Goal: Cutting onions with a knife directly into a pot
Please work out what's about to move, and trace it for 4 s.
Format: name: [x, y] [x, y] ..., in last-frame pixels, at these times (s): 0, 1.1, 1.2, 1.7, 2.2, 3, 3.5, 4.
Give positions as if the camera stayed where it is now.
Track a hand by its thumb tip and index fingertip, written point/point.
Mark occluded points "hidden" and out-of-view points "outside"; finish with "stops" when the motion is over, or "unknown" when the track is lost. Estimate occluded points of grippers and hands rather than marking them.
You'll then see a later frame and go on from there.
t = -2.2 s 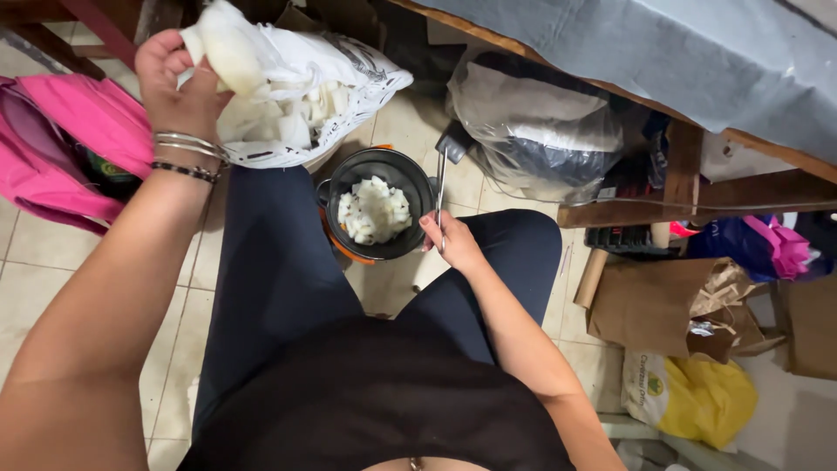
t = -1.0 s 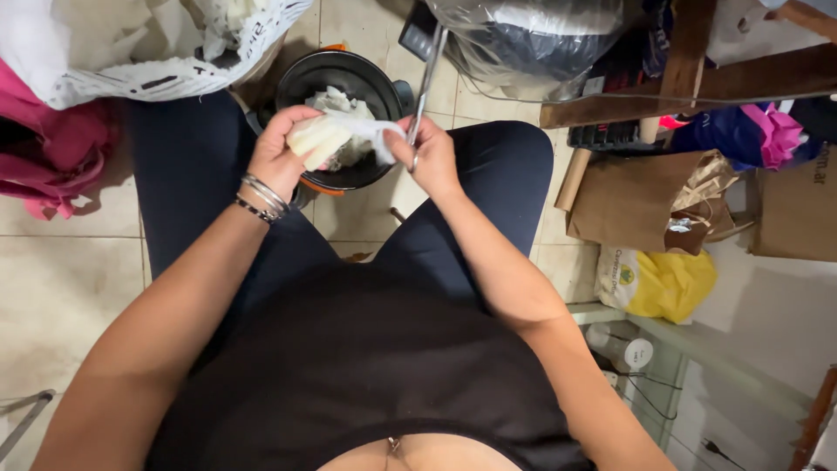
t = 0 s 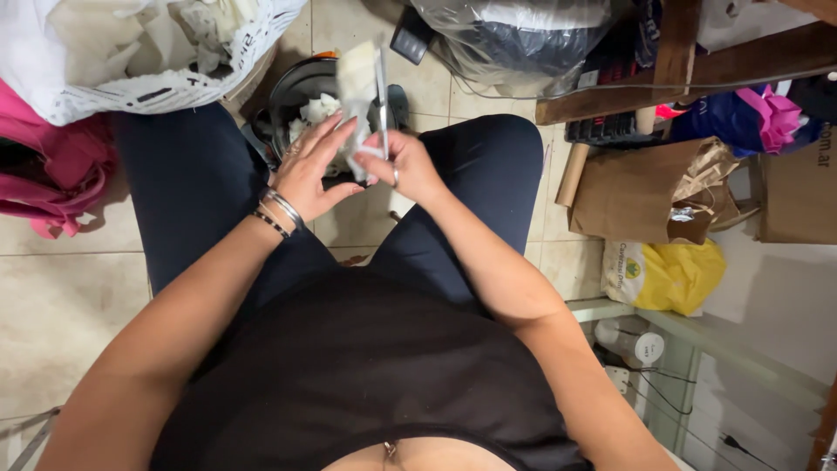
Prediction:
metal scissors: [385, 120] [351, 171] [348, 169] [349, 166] [368, 130] [400, 111] [396, 110] [352, 163]
white onion-like piece: [358, 98] [326, 162] [320, 167] [317, 181] [326, 189] [342, 157] [331, 147] [317, 145]
left hand: [364, 189]/[355, 123] [328, 149]/[331, 157] [323, 147]/[324, 150] [327, 151]/[333, 153] [338, 159]/[348, 140] [336, 165]/[342, 155] [325, 154]/[327, 149] [327, 144]/[327, 137]
right hand: [358, 159]/[361, 150] [342, 204]/[359, 203] [343, 203]/[359, 204] [343, 199]/[357, 202] [345, 168]/[348, 158] [372, 146]/[375, 146] [368, 148]/[375, 151] [344, 192]/[355, 200]

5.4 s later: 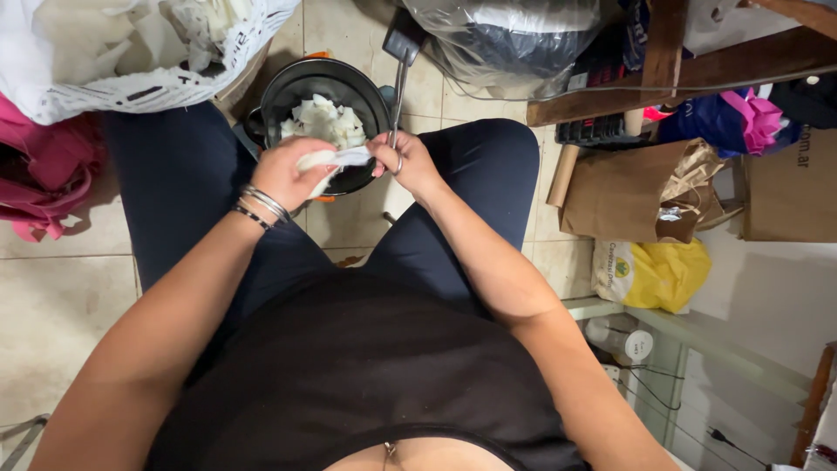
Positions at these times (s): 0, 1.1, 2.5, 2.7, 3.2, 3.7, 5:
metal scissors: [398, 111] [346, 176] stops
white onion-like piece: [330, 162] [311, 177] [312, 150] [319, 156] [327, 174] [317, 174] [306, 155]
left hand: [329, 169]/[332, 148] [320, 161]/[305, 143] [314, 130]/[311, 127] [324, 140]/[323, 135] [333, 161]/[329, 151] [327, 164]/[308, 145] [318, 148]/[309, 142]
right hand: [367, 146]/[369, 147] [343, 215]/[364, 213] [335, 215]/[354, 196] [333, 211]/[356, 198] [329, 198]/[349, 201] [335, 226]/[360, 208] [337, 209]/[357, 211]

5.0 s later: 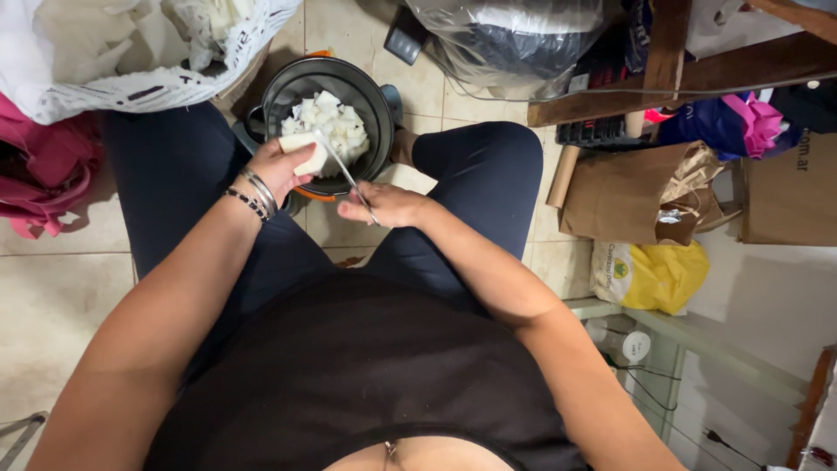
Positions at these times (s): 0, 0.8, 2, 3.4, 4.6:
white onion-like piece: [306, 152] [324, 177] [324, 173] [327, 170] [318, 157]
left hand: [318, 145]/[309, 139] [333, 178]/[329, 166] [339, 176]/[330, 167] [332, 170]/[320, 161] [321, 156]/[314, 149]

